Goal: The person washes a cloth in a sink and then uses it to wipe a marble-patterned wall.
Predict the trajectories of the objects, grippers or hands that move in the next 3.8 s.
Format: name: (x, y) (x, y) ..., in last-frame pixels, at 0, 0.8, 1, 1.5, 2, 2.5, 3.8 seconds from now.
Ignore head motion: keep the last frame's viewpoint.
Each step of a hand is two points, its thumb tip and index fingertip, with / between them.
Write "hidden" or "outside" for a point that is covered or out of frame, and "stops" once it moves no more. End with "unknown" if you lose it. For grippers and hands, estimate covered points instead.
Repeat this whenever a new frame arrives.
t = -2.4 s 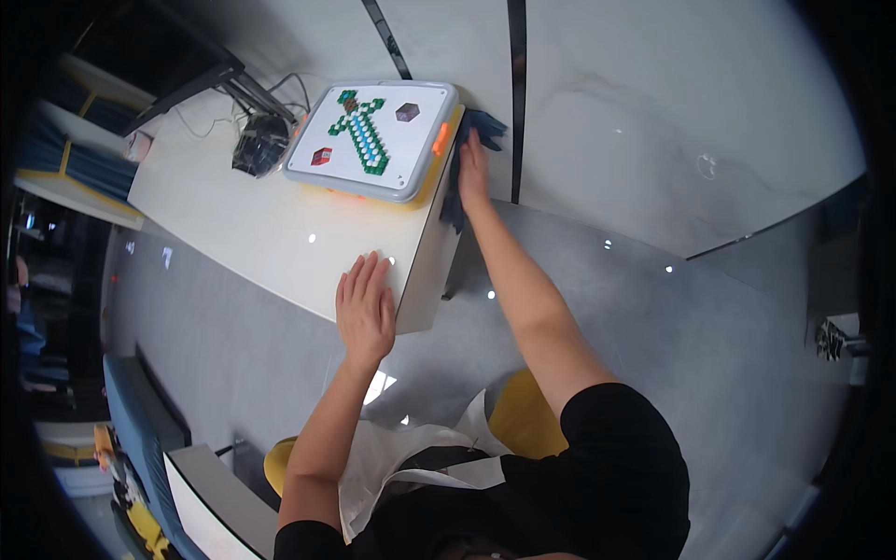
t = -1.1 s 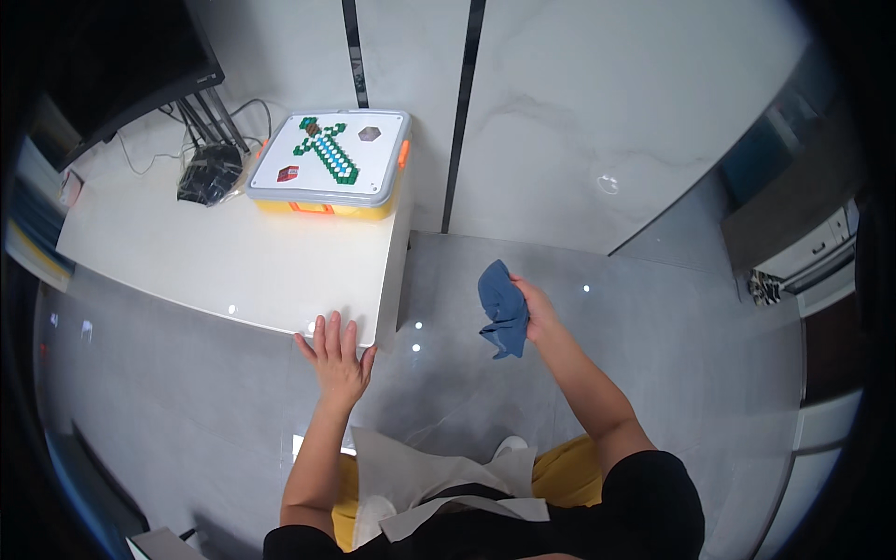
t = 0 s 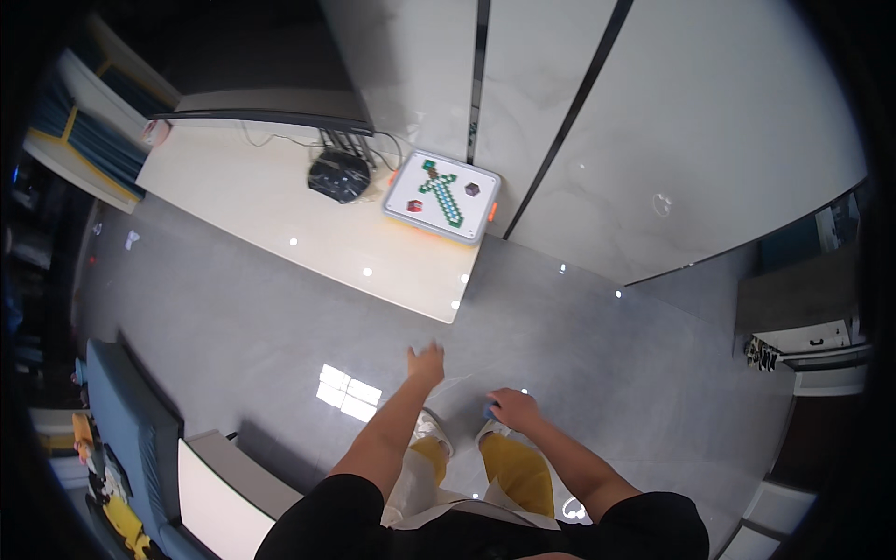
blue cloth: (490, 412) (471, 433) (498, 467) (732, 494) (757, 481) (810, 413) (827, 267)
left hand: (436, 366)/(439, 349) (350, 451)/(343, 429) (352, 464)/(340, 436) (575, 506)/(579, 485) (713, 451)/(718, 436) (792, 357)/(794, 345) (796, 211)/(794, 207)
right hand: (492, 408)/(491, 396) (483, 399)/(479, 362) (512, 427)/(506, 389) (762, 467)/(763, 452) (776, 468)/(776, 459) (819, 403)/(819, 396) (830, 262)/(831, 260)

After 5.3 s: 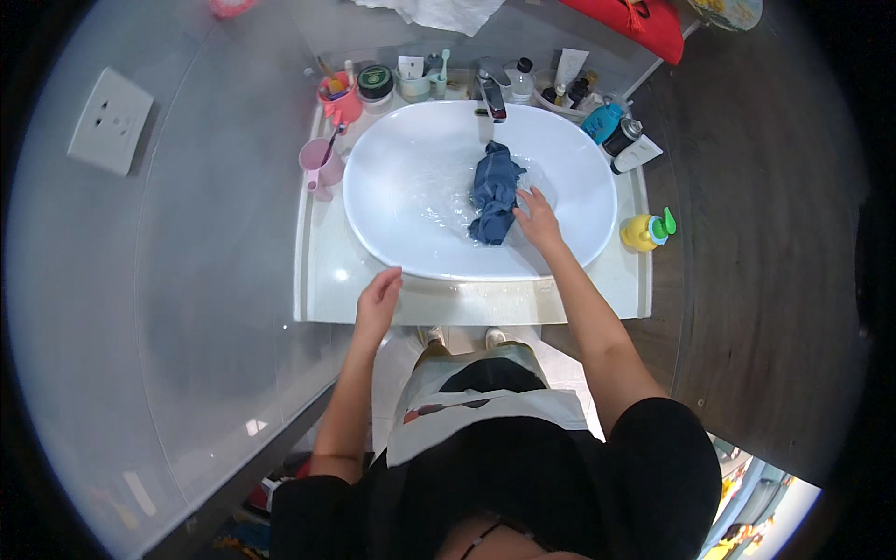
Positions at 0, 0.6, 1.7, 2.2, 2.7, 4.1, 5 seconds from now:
blue cloth: (494, 192) (483, 185) (466, 216) (475, 179) (504, 196) (488, 204) (481, 211)
left hand: (397, 283)/(400, 271) (416, 207)/(421, 207) (452, 198)/(465, 199) (404, 163)/(413, 171) (437, 190)/(435, 184) (415, 194)/(414, 186) (415, 210)/(415, 206)
right hand: (515, 213)/(519, 191) (478, 217)/(469, 204) (476, 205)/(478, 204) (529, 170)/(525, 158) (535, 214)/(533, 203) (562, 196)/(560, 198) (552, 216)/(549, 212)

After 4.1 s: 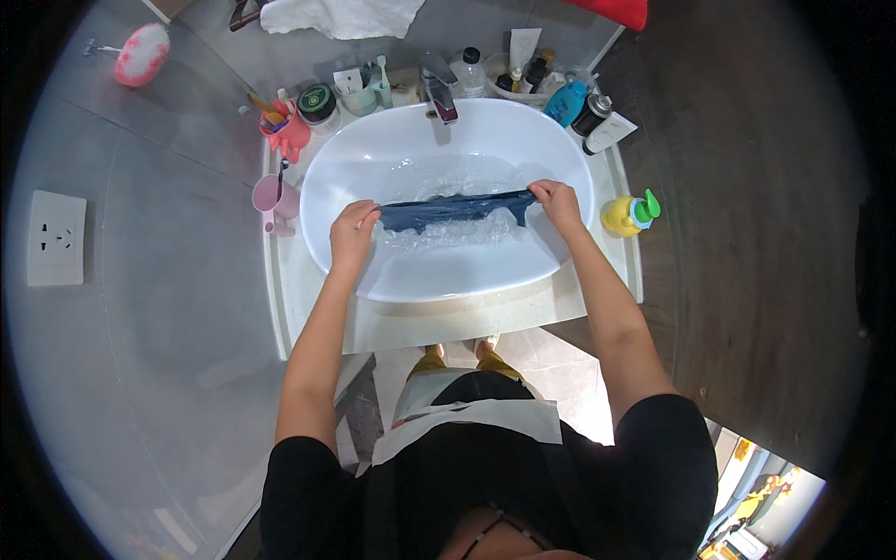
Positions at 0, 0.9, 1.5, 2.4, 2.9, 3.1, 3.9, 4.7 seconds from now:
blue cloth: (455, 210) (450, 217) (425, 218) (434, 147) (439, 205) (434, 202) (428, 191) (437, 201)
left hand: (376, 214)/(375, 205) (381, 228)/(381, 223) (376, 225)/(377, 218) (333, 150)/(336, 143) (380, 242)/(382, 235) (381, 248)/(386, 241) (376, 224)/(377, 216) (370, 172)/(372, 164)
right hand: (533, 188)/(531, 189) (525, 209)/(522, 205) (471, 218)/(474, 200) (525, 116)/(523, 112) (500, 238)/(501, 236) (484, 222)/(488, 221) (481, 158)/(481, 164) (485, 155)/(482, 143)

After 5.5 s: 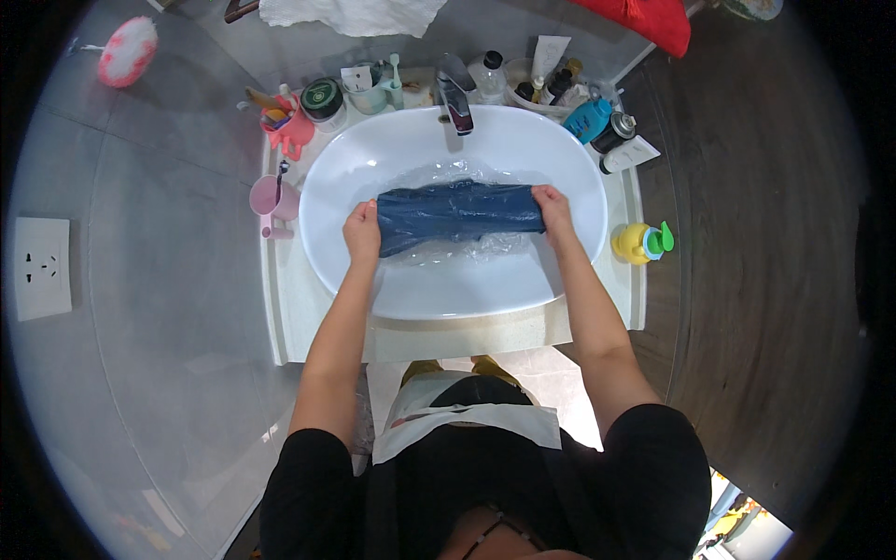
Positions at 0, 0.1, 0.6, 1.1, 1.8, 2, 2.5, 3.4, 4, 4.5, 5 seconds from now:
blue cloth: (458, 213) (462, 206) (443, 209) (444, 213) (401, 238) (434, 239) (451, 185) (445, 199) (445, 207) (453, 220) (443, 224)
left hand: (373, 201)/(377, 210) (372, 206)/(371, 215) (422, 240)/(408, 198) (387, 213)/(369, 197) (383, 205)/(404, 209) (435, 219)/(448, 218) (404, 223)/(409, 221) (398, 220)/(402, 212) (401, 209)/(402, 201) (435, 249)/(428, 209) (378, 216)/(391, 218)
right hand: (532, 188)/(528, 194) (540, 182)/(540, 190) (465, 231)/(461, 196) (491, 207)/(496, 189) (400, 267)/(402, 256) (431, 215)/(439, 218) (508, 213)/(506, 197) (506, 217)/(495, 199) (519, 206)/(504, 196) (466, 246)/(464, 211) (484, 209)/(505, 189)

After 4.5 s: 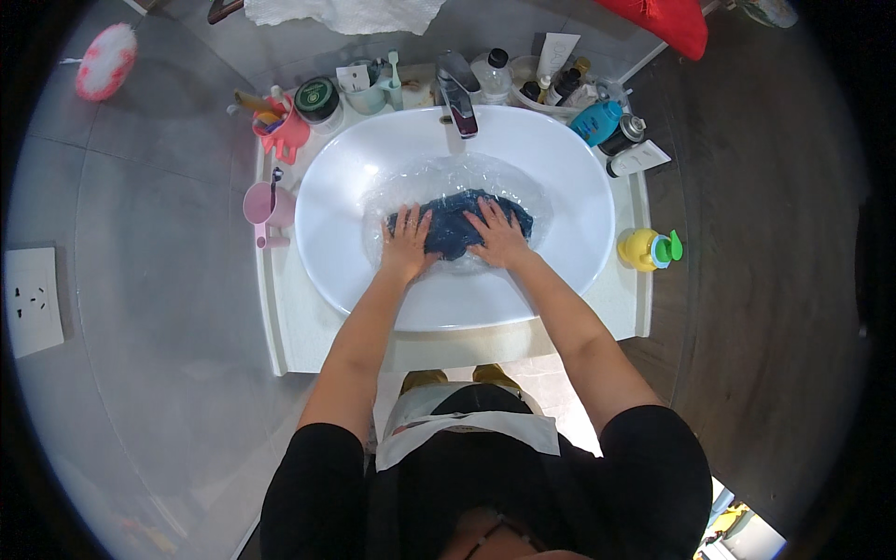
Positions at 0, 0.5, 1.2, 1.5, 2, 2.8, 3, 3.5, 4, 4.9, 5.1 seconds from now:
blue cloth: (455, 224) (445, 228) (420, 238) (461, 235) (445, 225) (468, 246) (459, 219) (450, 217) (457, 224) (451, 223) (449, 228)
left hand: (437, 254)/(429, 213) (378, 220)/(391, 222) (416, 218)/(429, 220) (429, 221)/(431, 219) (390, 224)/(402, 222) (443, 222)/(452, 221) (409, 222)/(404, 213) (427, 259)/(430, 239) (398, 201)/(404, 198) (415, 253)/(417, 217) (409, 237)/(406, 209)
right hand: (469, 251)/(467, 215) (487, 212)/(509, 191) (415, 231)/(425, 229) (480, 212)/(486, 208) (476, 239)/(488, 217) (468, 214)/(479, 214) (504, 204)/(516, 198) (475, 251)/(476, 238) (511, 203)/(520, 213) (472, 252)/(463, 214) (490, 236)/(478, 213)

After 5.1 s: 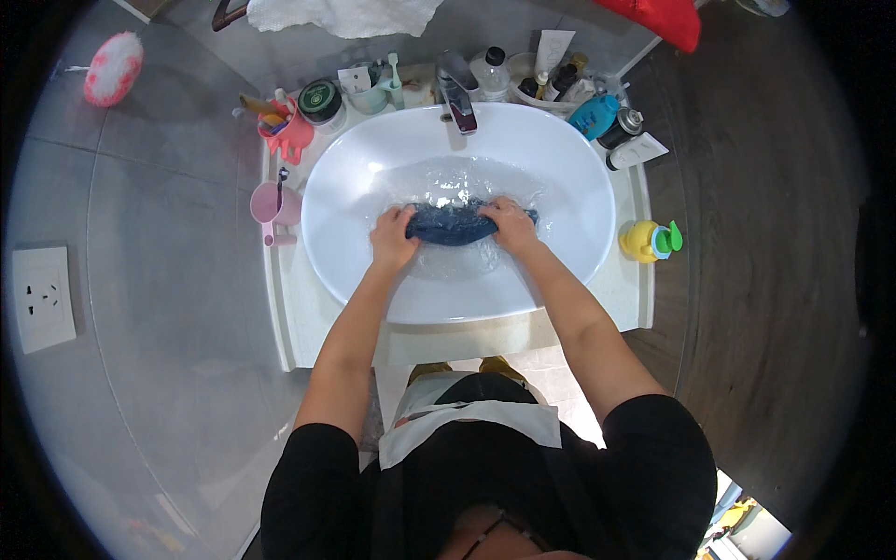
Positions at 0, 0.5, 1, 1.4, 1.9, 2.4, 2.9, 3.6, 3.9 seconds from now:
blue cloth: (454, 224) (434, 234) (464, 241) (458, 206) (450, 213) (432, 240) (457, 216) (460, 224) (454, 208)
left hand: (415, 233)/(412, 206) (412, 202)/(432, 205) (447, 220)/(456, 225) (375, 214)/(380, 211) (400, 215)/(405, 213) (422, 205)/(438, 208) (415, 212)/(411, 208) (420, 221)/(418, 215) (406, 201)/(395, 191)
right hand: (494, 231)/(482, 209) (420, 265)/(410, 244) (471, 221)/(474, 217) (484, 217)/(491, 185) (486, 231)/(488, 212) (423, 253)/(431, 243) (491, 215)/(498, 199) (497, 222)/(488, 211) (491, 225)/(491, 189)

